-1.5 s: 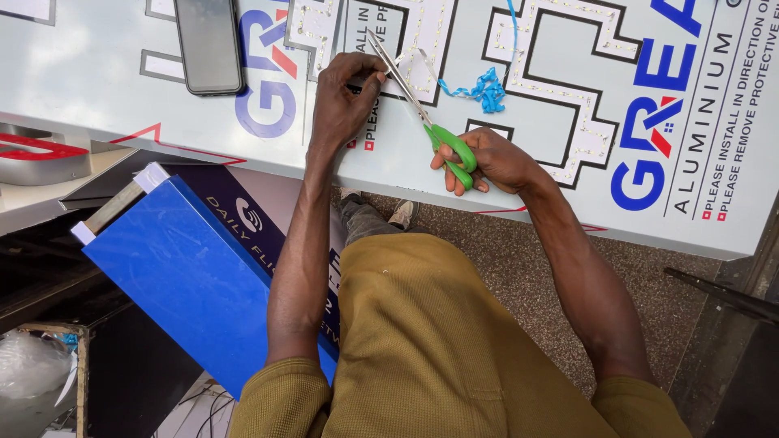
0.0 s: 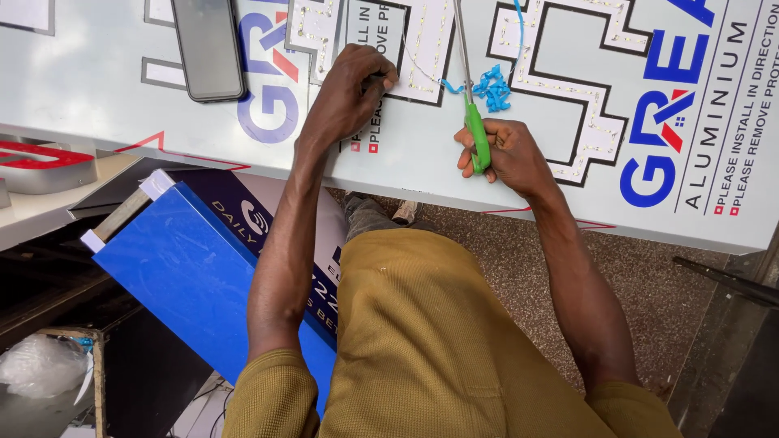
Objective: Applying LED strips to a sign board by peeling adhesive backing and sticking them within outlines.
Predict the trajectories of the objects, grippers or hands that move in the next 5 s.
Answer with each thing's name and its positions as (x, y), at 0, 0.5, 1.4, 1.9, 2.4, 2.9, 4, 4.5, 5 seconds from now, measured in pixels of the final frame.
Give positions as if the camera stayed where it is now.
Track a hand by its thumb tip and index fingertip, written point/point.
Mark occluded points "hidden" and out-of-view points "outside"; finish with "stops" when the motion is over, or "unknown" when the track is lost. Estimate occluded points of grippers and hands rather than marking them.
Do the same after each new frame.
green-handled scissors: (470, 103) (466, 105) (467, 109) (461, 111) (466, 102) (402, 84) (368, 3) (383, 6) (383, 6)
black smartphone: (209, 44) (209, 44) (209, 44) (209, 44) (209, 44) (209, 44) (209, 44) (209, 44) outside
white LED strip with blue backing: (416, 66) (416, 66) (416, 66) (416, 66) (445, 92) (269, 52) outside outside outside
curled bunch of blue backing tape: (492, 89) (492, 89) (492, 89) (492, 89) (492, 89) (268, 6) outside outside outside
left hand: (378, 83)/(392, 88) (382, 78)/(398, 86) (356, 85)/(353, 59) (422, 121)/(397, 89) (435, 104)/(442, 83) (261, 65)/(263, 61) (137, 11)/(149, 6) (105, 20)/outside outside
right hand: (461, 141)/(456, 144) (475, 144)/(459, 144) (463, 139)/(457, 138) (463, 145)/(454, 142) (458, 149)/(452, 129) (410, 133)/(403, 117) (281, 14)/outside outside (180, 61)/(188, 44)

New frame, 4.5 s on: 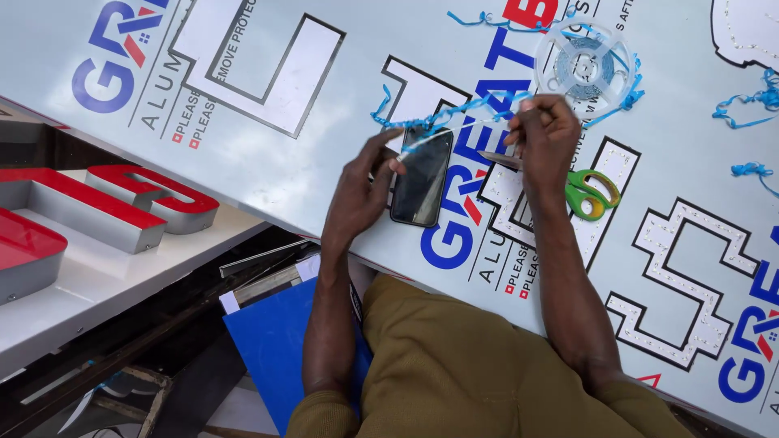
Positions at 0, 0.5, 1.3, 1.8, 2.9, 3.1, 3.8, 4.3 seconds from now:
black smartphone: (421, 176) (461, 149) (503, 183) stops
white LED strip with blue backing: (450, 122) (438, 98) (417, 172) (412, 192) (376, 186) (377, 188) (395, 196) (413, 201)
curled bunch of blue backing tape: (408, 122) (395, 86) (405, 124) (408, 152) stops
left hand: (393, 160)/(401, 129) (375, 128)/(373, 89) (396, 206)/(408, 151) (377, 206)/(379, 219) (355, 173)/(355, 172) (363, 177)/(356, 177) (363, 184)/(375, 182) (385, 194)/(388, 191)
right hand: (526, 102)/(524, 107) (416, 191)/(420, 176) (396, 202)/(388, 179) (448, 183)/(449, 151) (388, 192)/(380, 188) (389, 193)/(380, 187) (414, 207)/(408, 199) (487, 188)/(483, 177)

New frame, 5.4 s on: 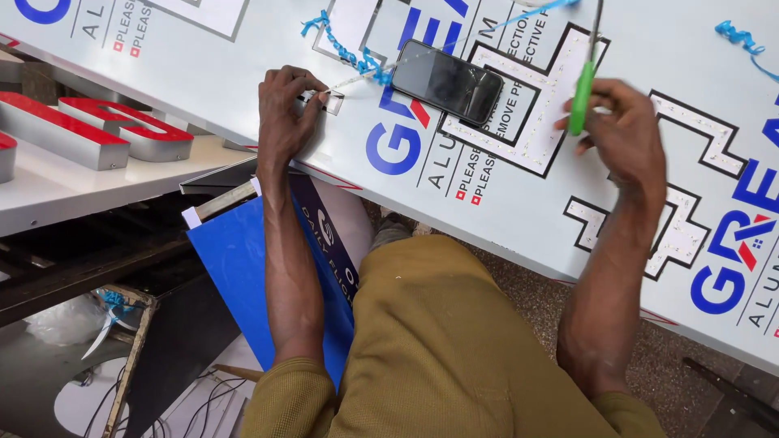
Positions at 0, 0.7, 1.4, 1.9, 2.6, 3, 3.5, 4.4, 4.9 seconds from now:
green-handled scissors: (588, 71) (429, 186) (366, 164) (348, 152) (337, 143) (336, 143) (350, 131) (349, 120) outside
white LED strip with blue backing: (359, 78) (328, 81) (329, 90) (325, 87) (369, 125) stops
left hand: (326, 93)/(326, 93) (316, 91)/(313, 92) (315, 89)/(317, 91) (316, 89)/(316, 87) (315, 90)/(315, 87) (315, 92)/(316, 88) (303, 99)/(309, 80) (334, 123)/(315, 95) (307, 101)/(308, 90)
right hand: (574, 111)/(575, 90) (469, 193)/(427, 228) (383, 191)/(377, 204) (366, 177)/(359, 193) (353, 169)/(348, 185) (352, 171)/(349, 187) (358, 170)/(353, 176) (364, 162)/(359, 162) outside

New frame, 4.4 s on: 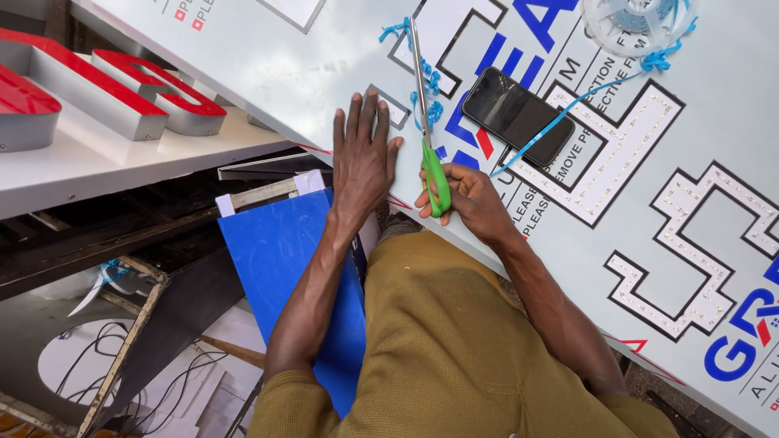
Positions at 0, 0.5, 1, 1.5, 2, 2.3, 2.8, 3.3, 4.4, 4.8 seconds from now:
green-handled scissors: (427, 140) outside outside stops
white LED strip with blue backing: (499, 170) (499, 170) (411, 89) outside (401, 36) (418, 23) outside (407, 20) (387, 10) (397, 7)
curled bunch of blue backing tape: (426, 83) (426, 83) (420, 71) (395, 53) outside (293, 3) outside (311, 2) (313, 19) (313, 19)
left hand: (402, 135)/(387, 103) (381, 109)/(383, 97) (395, 84)/(399, 70) (410, 66)/(405, 38) outside (323, 29)/outside (410, 71)/(420, 51) outside (426, 91)/(413, 61) (399, 79)/(406, 75)
right hand: (433, 185)/(422, 181) (522, 17)/outside (423, 72)/(425, 54) (433, 45)/(452, 0) (434, 115)/(416, 118) (443, 113)/(424, 106) (435, 117)/(420, 101) (427, 101)/(424, 128) (429, 97)/(415, 78) (431, 93)/(430, 68)

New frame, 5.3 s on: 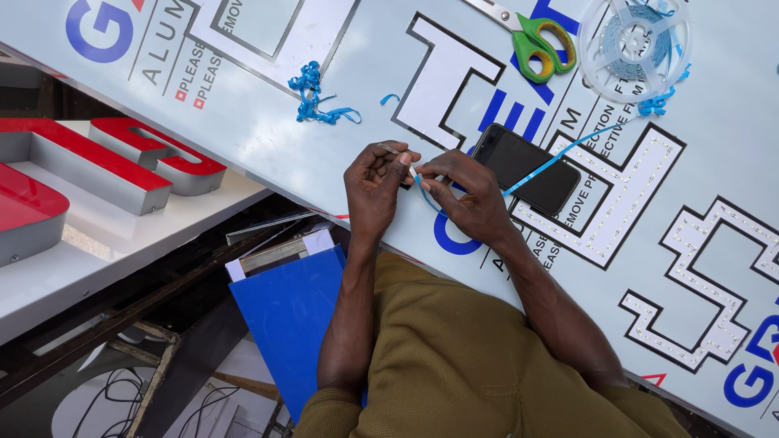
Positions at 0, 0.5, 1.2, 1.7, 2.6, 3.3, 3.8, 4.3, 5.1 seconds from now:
white LED strip with blue backing: (413, 172) (417, 169) (421, 159) (410, 171) (459, 188) (443, 177) (459, 177) (505, 177) (501, 170)
left hand: (406, 154)/(407, 146) (421, 163)/(418, 141) (421, 151)/(411, 125) (369, 129)/(362, 120) (458, 197)/(464, 158) (374, 140)/(382, 133) (455, 165)/(453, 138) (427, 152)/(427, 135) (395, 132)/(391, 117)
right hand: (425, 178)/(418, 169) (424, 182)/(422, 185) (436, 175)/(437, 188) (688, 114)/(693, 88) (468, 180)/(461, 176) (496, 208)/(483, 191) (461, 169)/(455, 155) (517, 139)/(519, 135) (505, 137)/(502, 131)

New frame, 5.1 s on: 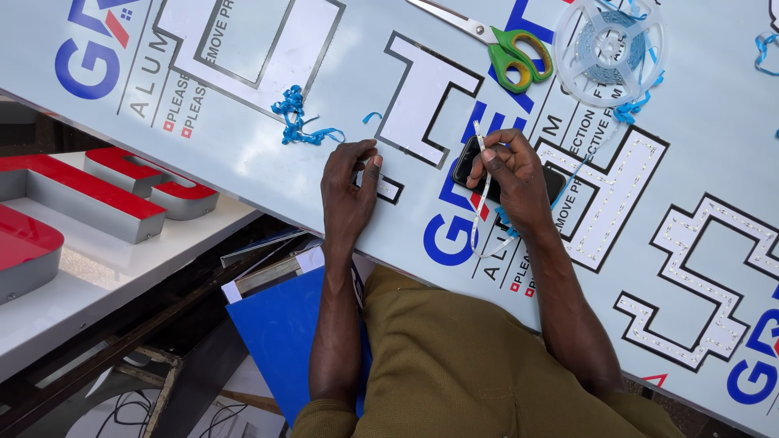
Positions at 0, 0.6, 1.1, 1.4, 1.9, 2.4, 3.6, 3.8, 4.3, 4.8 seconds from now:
white LED strip with blue backing: (486, 183) (455, 112) (446, 105) (447, 111) (455, 113) (449, 116) (465, 122) (445, 123) (438, 95) (437, 95)
left hand: (378, 153)/(374, 138) (382, 30)/(385, 32) (381, 32)/(384, 33) (391, 31)/(386, 35) (395, 38)/(388, 37) (389, 61)/(402, 34) (447, 81)/(443, 75) (439, 95)/(426, 75) (441, 100)/(431, 64) (443, 108)/(432, 74)
right hand: (487, 151)/(484, 145) (415, 46)/(414, 53) (405, 43)/(407, 55) (409, 43)/(405, 54) (430, 55)/(441, 43) (430, 57)/(437, 59) (462, 112)/(456, 95) (478, 106)/(462, 97) (435, 58)/(422, 72) (437, 61)/(435, 70)

